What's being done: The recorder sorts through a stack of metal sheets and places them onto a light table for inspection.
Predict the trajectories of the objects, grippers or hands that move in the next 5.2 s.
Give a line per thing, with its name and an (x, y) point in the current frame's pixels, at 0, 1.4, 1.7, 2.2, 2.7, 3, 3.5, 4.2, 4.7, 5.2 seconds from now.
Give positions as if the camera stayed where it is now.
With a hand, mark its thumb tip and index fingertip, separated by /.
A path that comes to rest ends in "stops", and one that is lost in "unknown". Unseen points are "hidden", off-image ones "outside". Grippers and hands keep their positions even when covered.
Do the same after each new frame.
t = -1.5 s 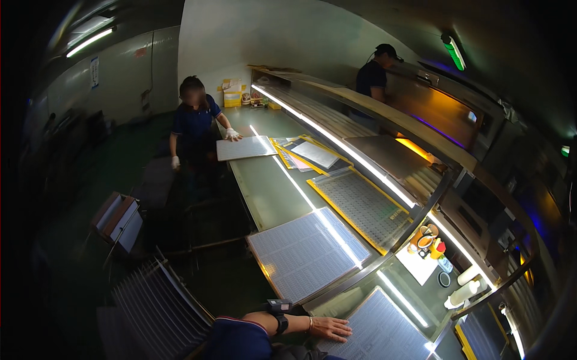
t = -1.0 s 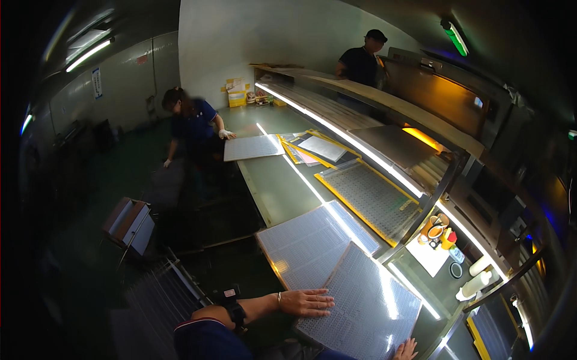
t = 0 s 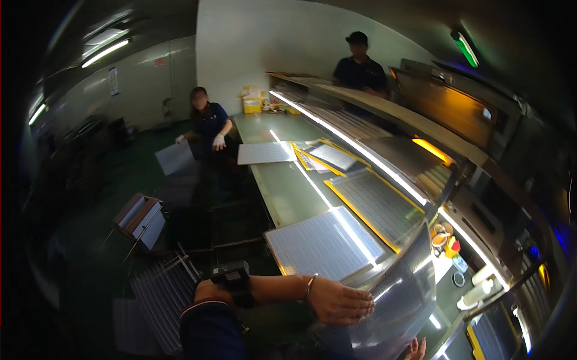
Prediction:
metal sheet covered with patterned film: (397, 301) (458, 82) (442, 135) (438, 131) hidden hidden hidden hidden hidden hidden
left hand: (347, 322)/(361, 315) (432, 118)/(422, 110) (425, 134)/(427, 136) (345, 282)/(343, 268) (318, 337)/(319, 330) (299, 317)/(296, 311) (306, 302)/(305, 306) stops
right hand: (422, 341)/(420, 336) outside outside (423, 339)/(428, 334) (387, 320)/(395, 309) stops

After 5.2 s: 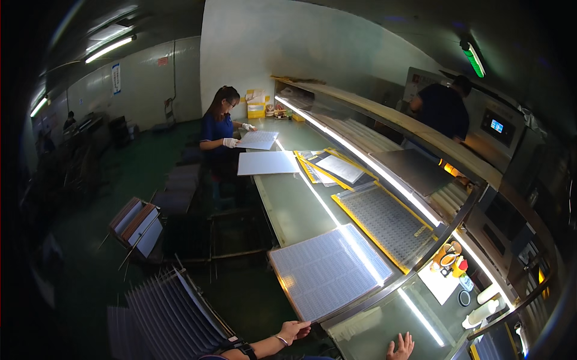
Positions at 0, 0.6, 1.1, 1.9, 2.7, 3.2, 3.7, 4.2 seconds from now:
left hand: (310, 323)/(308, 325) (309, 323)/(307, 325) (309, 322)/(307, 325) (302, 292)/(298, 274) (294, 352)/(304, 349) (251, 349)/(261, 344) (190, 315)/(189, 314) (195, 312)/(194, 311)

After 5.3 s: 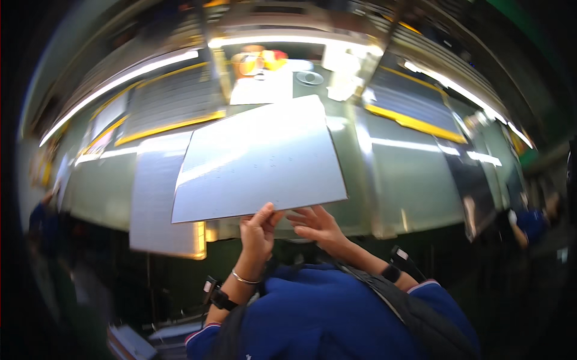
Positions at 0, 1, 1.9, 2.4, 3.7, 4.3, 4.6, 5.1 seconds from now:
pale blue copper-edged metal sheet: (160, 198) (160, 198) (160, 198) (160, 198) (167, 196) (182, 191) stops
pale blue copper-edged metal sheet: (260, 162) (316, 162) (328, 191) (481, 66) (265, 165) stops
transparent patterned film: (160, 198) (160, 198) (160, 198) (160, 198) (169, 195) (186, 190) stops
left hand: (269, 206)/(265, 198) (251, 240)/(253, 241) (249, 209)/(251, 202) (226, 179)/(160, 149) (205, 241)/(199, 233) (234, 251)/(225, 238) (228, 250)/(217, 240) (228, 256)/(225, 246)
right hand: (302, 228)/(300, 199) (370, 202)/(364, 201) (369, 234)/(372, 232) (466, 67)/(460, 68) (285, 176)/(282, 162) (231, 183)/(225, 170) (227, 189)/(220, 176) (237, 209)/(220, 187)

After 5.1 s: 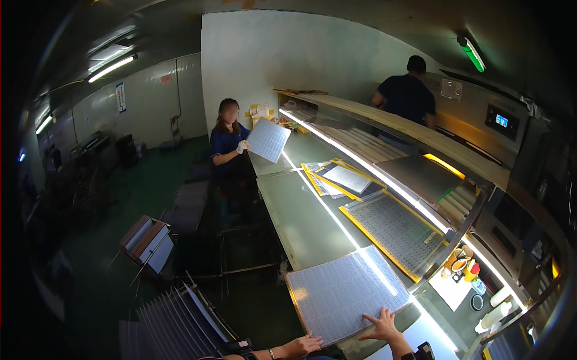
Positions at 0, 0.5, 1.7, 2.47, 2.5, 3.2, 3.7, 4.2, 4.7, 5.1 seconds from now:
transparent patterned film: (345, 293) (344, 286) outside (395, 350) (394, 350) outside outside outside outside outside
left hand: (314, 350)/(322, 345) (319, 318)/(323, 313) outside outside outside outside/(341, 359) (344, 359)/(346, 359) outside (378, 352)/(391, 341) outside/(375, 357)
right hand: (359, 340)/(364, 317) (360, 325)/(362, 315) outside outside outside outside outside outside outside outside

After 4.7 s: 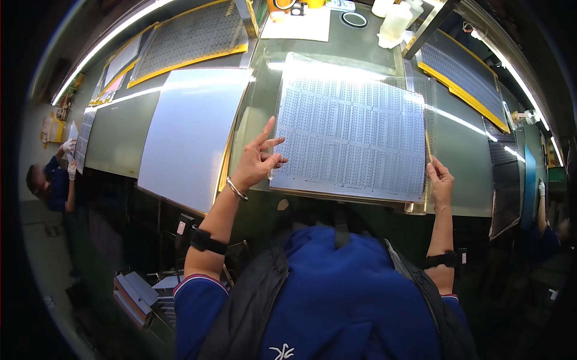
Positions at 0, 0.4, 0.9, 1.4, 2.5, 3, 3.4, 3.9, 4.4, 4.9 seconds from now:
transparent patterned film: (352, 135) (348, 141) (348, 140) (353, 132) (340, 114) stops
left hand: (278, 155)/(278, 130) (271, 182)/(284, 161) unknown
right hand: (429, 165)/(431, 158) (428, 170)/(430, 162) (428, 171)/(429, 164) (433, 171)/(432, 155) (413, 109)/(411, 100) (410, 102)/(408, 95) (414, 105)/(413, 97) (397, 110)/(408, 100) (417, 202)/(428, 181) (371, 180)/(364, 162)

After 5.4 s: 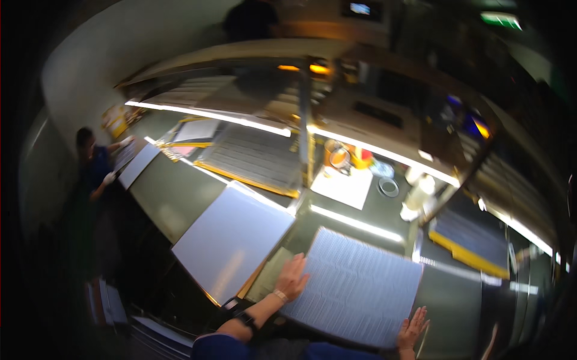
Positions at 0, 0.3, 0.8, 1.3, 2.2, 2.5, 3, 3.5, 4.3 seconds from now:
pale blue copper-edged metal sheet: (233, 239) (233, 239) (233, 239) (233, 239) (233, 239) (233, 239) (210, 229) (239, 268) (238, 269)
pale blue copper-edged metal sheet: (356, 286) (356, 286) (356, 286) (356, 286) (382, 281) (352, 290) stops
transparent patterned film: hidden hidden hidden hidden hidden hidden hidden (235, 271) (223, 273)
left hand: (309, 276)/(303, 259) (293, 317)/(291, 300) (288, 288)/(283, 289) (288, 288)/(283, 287) (300, 295)/(295, 292) (261, 308)/(250, 281) (168, 278)/(169, 274) (254, 325)/(254, 316) (220, 302)/(216, 292)
right hand: (408, 320)/(421, 310) (397, 345)/(404, 339) (346, 343)/(360, 329) (341, 347)/(356, 330) (438, 274)/(450, 263) (353, 308)/(366, 289) (343, 308)/(355, 292) (263, 321)/(260, 305) (249, 306)/(251, 307)

